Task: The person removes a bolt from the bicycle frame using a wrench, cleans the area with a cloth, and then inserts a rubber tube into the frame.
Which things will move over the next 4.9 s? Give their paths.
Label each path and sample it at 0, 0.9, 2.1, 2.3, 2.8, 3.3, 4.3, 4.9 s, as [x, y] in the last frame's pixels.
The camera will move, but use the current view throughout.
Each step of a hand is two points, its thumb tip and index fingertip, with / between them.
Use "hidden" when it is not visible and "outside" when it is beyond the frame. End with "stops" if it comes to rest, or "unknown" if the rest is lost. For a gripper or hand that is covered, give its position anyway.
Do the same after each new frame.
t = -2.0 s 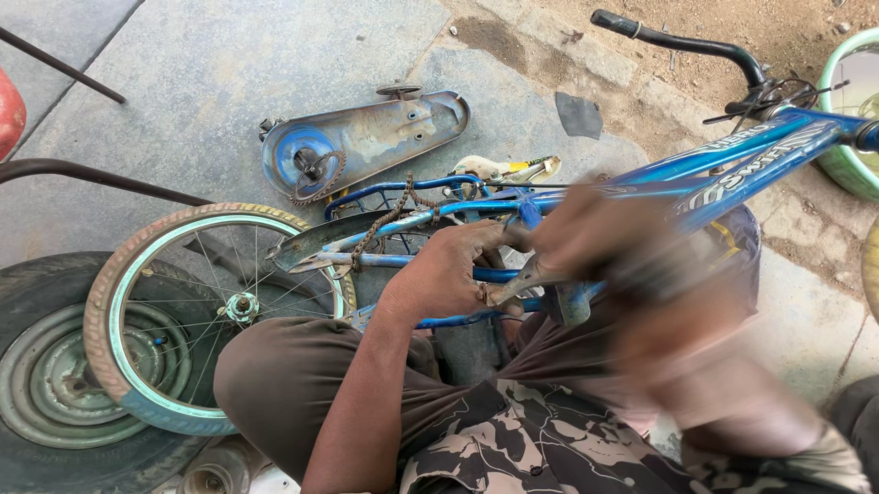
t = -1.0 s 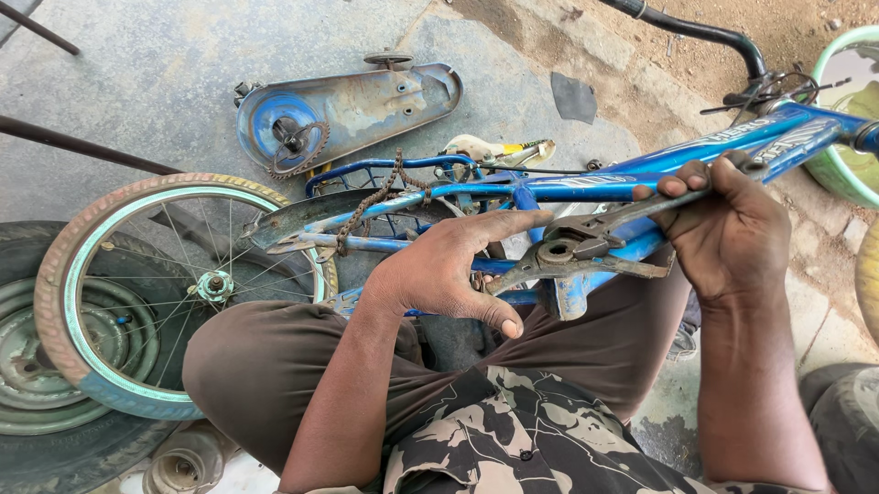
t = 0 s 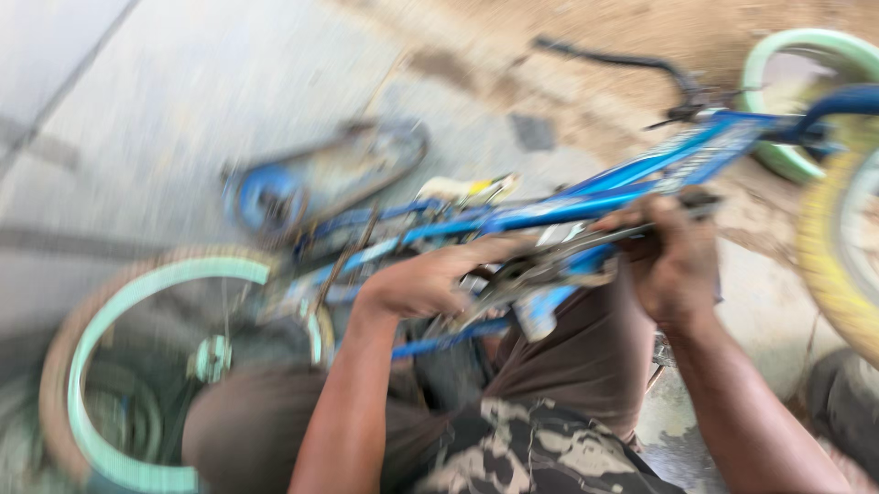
adjustable wrench: [602, 239] [655, 244] [622, 260] [630, 244] [640, 216] [639, 244] [509, 340] [382, 377]
blue bicycle frame: [604, 240] [619, 248] [610, 248] [610, 245] [612, 250] [608, 253] [607, 263] [617, 259]
three-armed metal bracket: [511, 287] [542, 284] [541, 290] stops
round threaded bearing cup: hidden hidden hidden hidden [534, 273] [529, 280] [521, 286] [531, 283]
left hand: [500, 329]/[533, 242] [561, 240]/[572, 240] [521, 292]/[554, 251] [518, 276]/[544, 246] [534, 250]/[550, 234] [528, 261]/[547, 244] [517, 253]/[548, 261] [483, 246]/[493, 240]
right hand: [657, 200]/[661, 202] [818, 114]/[744, 171] [799, 169]/[740, 240] [807, 151]/[762, 225] [789, 115]/[757, 188] [788, 145]/[764, 212] outside/[422, 441] [404, 404]/[383, 368]

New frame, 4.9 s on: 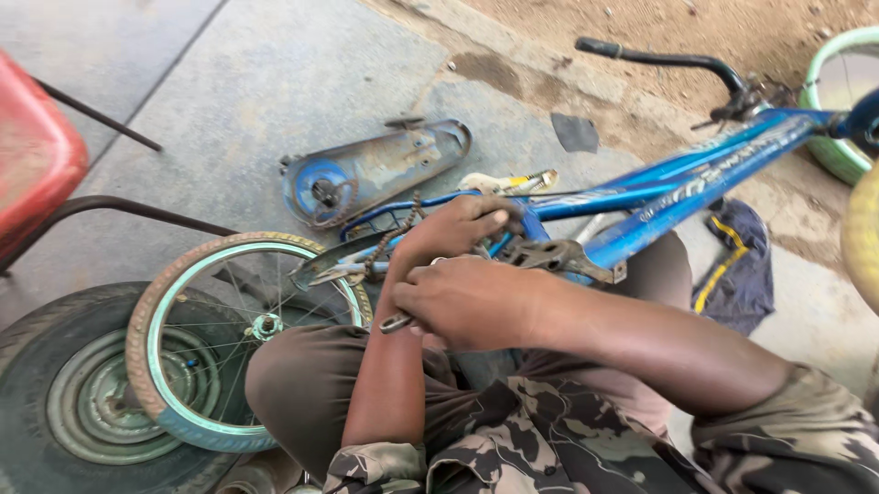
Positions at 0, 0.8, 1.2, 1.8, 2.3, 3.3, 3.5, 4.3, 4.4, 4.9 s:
adjustable wrench: [409, 318] [543, 217] [598, 175] [573, 168] [548, 160] [568, 176] [564, 174] [635, 183] [624, 197] [628, 196]
blue bicycle frame: [635, 231] [656, 250] [648, 225] [656, 210] [637, 227] [638, 227] [638, 222] [644, 221] [638, 229] [595, 221]
three-armed metal bracket: [552, 258] [552, 258] [552, 258] [552, 258] [552, 258] [552, 258] [552, 258] [552, 258] [552, 258] [513, 250]
round threaded bearing cup: [548, 248] [571, 246] [579, 245] [569, 243] [558, 240] [571, 241] [572, 238] [543, 240] [520, 238] hidden
left hand: [506, 218]/[517, 215] [488, 244]/[478, 235] [480, 237]/[470, 235] [476, 239]/[467, 235] [473, 236]/[463, 229] [474, 234]/[465, 232] [474, 233]/[463, 231] [470, 233]/[458, 229] [466, 221]/[459, 214] [532, 252]/[510, 243]
right hand: [427, 343]/[411, 310] [447, 232]/[457, 218] [591, 136]/[600, 133] [555, 339]/[547, 309] [495, 95]/[509, 110] [546, 123]/[540, 144] [537, 139]/[543, 158] [680, 137]/[722, 89] [657, 187]/[698, 133] [601, 162]/[608, 152]

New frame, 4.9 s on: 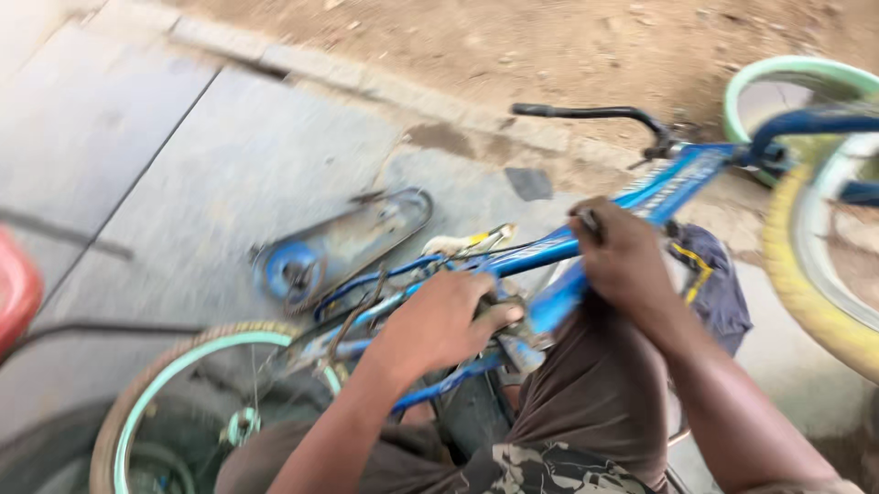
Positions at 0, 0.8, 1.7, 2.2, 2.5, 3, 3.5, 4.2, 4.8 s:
adjustable wrench: [601, 255] [608, 248] [601, 252] [613, 252] [615, 260] [614, 249] [612, 242] [602, 245] [567, 224]
blue bicycle frame: [577, 277] [576, 276] [572, 284] [570, 288] [572, 295] [572, 289] [577, 279] [563, 277] [534, 261]
three-armed metal bracket: [503, 313] [498, 314] [510, 311] [509, 311] [513, 321] [514, 309] [516, 316] [499, 306] [478, 283]
left hand: [520, 316]/[499, 307] [510, 309]/[449, 333] [500, 318]/[491, 305] [517, 295]/[453, 320] [525, 311]/[487, 318] [522, 298]/[457, 323] [508, 312]/[481, 304] [477, 309]/[483, 288] [448, 294]/[462, 274]
right hand: [573, 220]/[578, 210] [537, 227]/[546, 215] [529, 228]/[545, 219] [543, 225]/[556, 216] [544, 226]/[564, 227] [544, 222]/[561, 214] [537, 214]/[555, 206] [529, 218]/[545, 204] [516, 216]/[519, 198]

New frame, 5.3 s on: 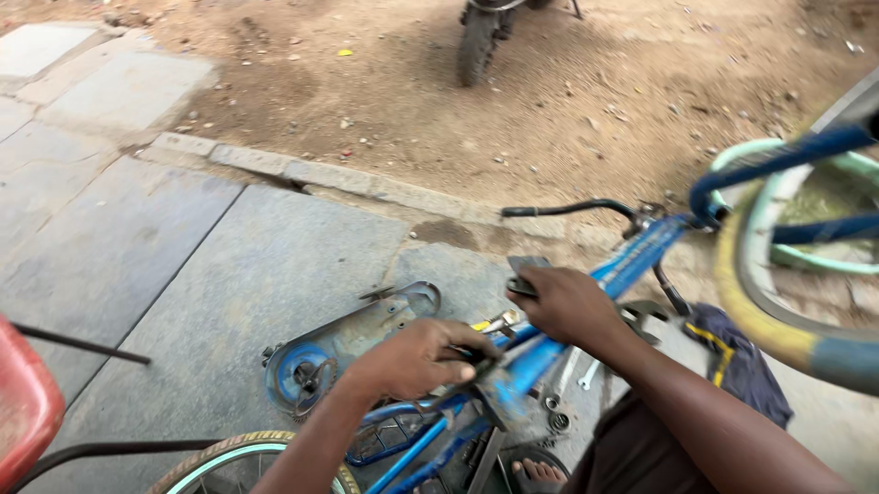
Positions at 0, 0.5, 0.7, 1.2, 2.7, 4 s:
adjustable wrench: [584, 305] [588, 305] [594, 310] [593, 308] [598, 303] [605, 303]
three-armed metal bracket: [483, 368] [504, 359] [485, 375] [488, 365] [490, 364] [506, 357]
left hand: [471, 377]/[496, 355] [506, 374]/[495, 366] [487, 391]/[504, 364] [481, 368]/[499, 345] [491, 375]/[509, 351] [505, 359]/[507, 344]
right hand: [508, 294]/[523, 285] [521, 302]/[540, 296] [521, 303]/[539, 293] [517, 300]/[535, 287] [519, 297]/[539, 281] [526, 294]/[548, 286]

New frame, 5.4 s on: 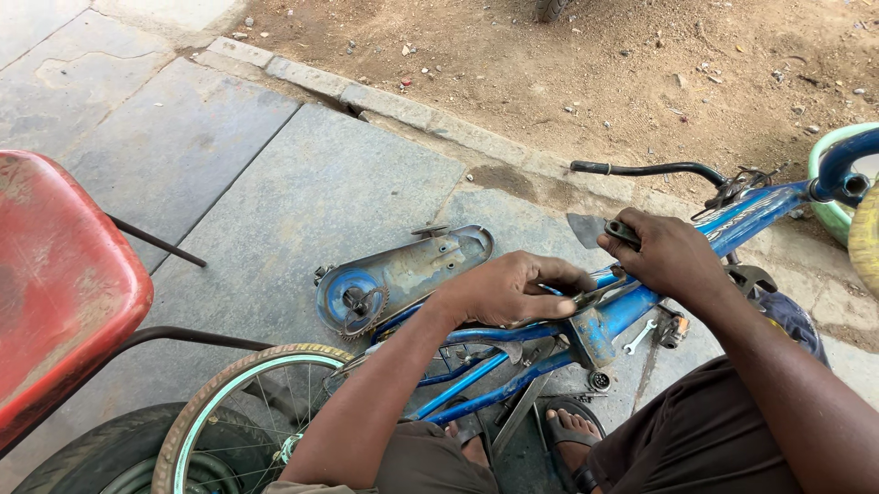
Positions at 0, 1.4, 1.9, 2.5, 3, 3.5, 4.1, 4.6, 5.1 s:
adjustable wrench: [684, 258] [687, 254] [693, 253] [696, 257] [694, 255] [697, 256] [696, 254] [683, 253] [648, 224]
blue bicycle frame: [640, 296] [644, 293] [649, 293] [652, 291] [651, 292] [653, 292] [650, 292] [639, 289] [607, 255]
three-armed metal bracket: [580, 298] [582, 300] [589, 297] [594, 295] [594, 297] [594, 296] [590, 296] [558, 296] [495, 233]
round threaded bearing cup: [555, 290] [559, 284] [563, 283] hidden hidden [564, 282] [564, 283] [545, 288] [476, 227]
left hand: [577, 308]/[596, 286] [593, 304]/[597, 288] [589, 303]/[604, 284] [602, 297]/[586, 289] [606, 298]/[574, 295] [591, 303]/[584, 283] [589, 301]/[599, 283] [555, 258]/[573, 272] [505, 234]/[492, 205]
right hand: [599, 243]/[620, 234] [601, 239]/[623, 231] [606, 238]/[628, 231] [608, 241]/[629, 234] [606, 241]/[629, 235] [608, 241]/[631, 236] [607, 240]/[629, 234] [598, 238]/[624, 231] [570, 207]/[593, 201]

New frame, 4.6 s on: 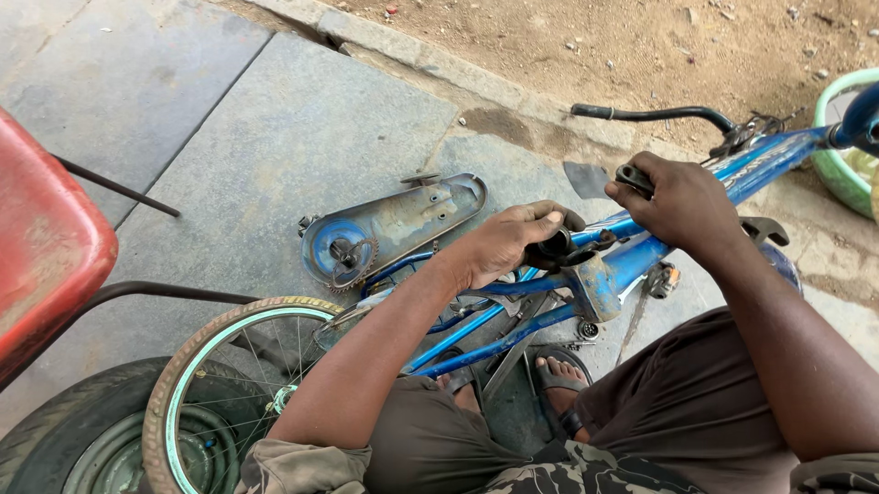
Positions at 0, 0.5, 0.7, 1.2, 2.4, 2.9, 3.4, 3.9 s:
adjustable wrench: [698, 207] [661, 176] [644, 158] [658, 140] [665, 358] [628, 339] [540, 368] hidden
blue bicycle frame: [651, 247] [616, 210] [607, 184] [620, 171] [633, 162] stops
three-armed metal bracket: [563, 255] [496, 187] [447, 162] [430, 141] [645, 267] [590, 262] hidden hidden
round threaded bearing cup: [549, 247] [476, 181] [428, 172] [417, 161] [541, 313] [535, 300] [538, 294] [541, 296]
left hand: [562, 214]/[580, 230] [508, 189]/[493, 157] [461, 170]/[440, 145] [451, 151]/[430, 132] [543, 344]/[535, 273] [541, 323]/[527, 282] [553, 318]/[529, 271] [553, 320]/[532, 272]
right hand: [607, 192]/[634, 184] [577, 158]/[601, 151] [563, 147]/[588, 143] [575, 132]/[602, 136] [649, 300]/[639, 325] [596, 299]/[593, 318] [515, 361]/[525, 359] [559, 315]/[553, 289]

